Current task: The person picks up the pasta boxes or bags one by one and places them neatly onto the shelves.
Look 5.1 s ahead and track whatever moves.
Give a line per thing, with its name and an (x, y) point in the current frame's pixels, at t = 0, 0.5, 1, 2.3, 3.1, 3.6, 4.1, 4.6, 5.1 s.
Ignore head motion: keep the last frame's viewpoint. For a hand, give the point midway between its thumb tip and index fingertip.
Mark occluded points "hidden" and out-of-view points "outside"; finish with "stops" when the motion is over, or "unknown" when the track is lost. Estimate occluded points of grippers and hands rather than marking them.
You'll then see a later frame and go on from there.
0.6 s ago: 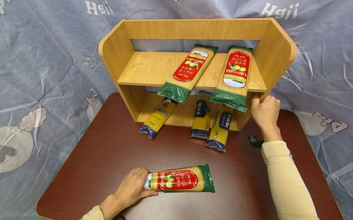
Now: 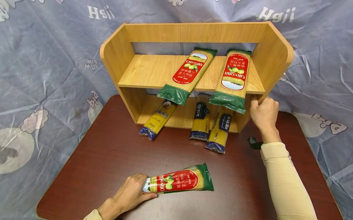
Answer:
green and red Olivoila spaghetti bag: (172, 182) (173, 186) (171, 175) (110, 119) (108, 72) (122, 66) (129, 62) (135, 62) (137, 65)
left hand: (157, 190) (158, 192) (151, 188) (97, 145) (99, 100) (115, 87) (123, 77) (130, 74) (132, 76)

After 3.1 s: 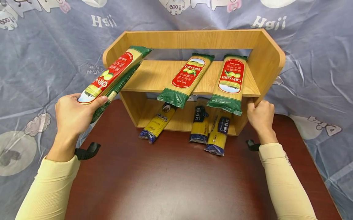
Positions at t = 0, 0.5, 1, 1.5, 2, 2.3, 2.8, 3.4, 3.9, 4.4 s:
green and red Olivoila spaghetti bag: (111, 76) (124, 71) (131, 67) (136, 67) (138, 69) (139, 71) stops
left hand: (102, 103) (117, 90) (125, 82) (131, 78) (133, 80) (135, 84) (134, 86) (135, 88) (134, 84) (133, 91)

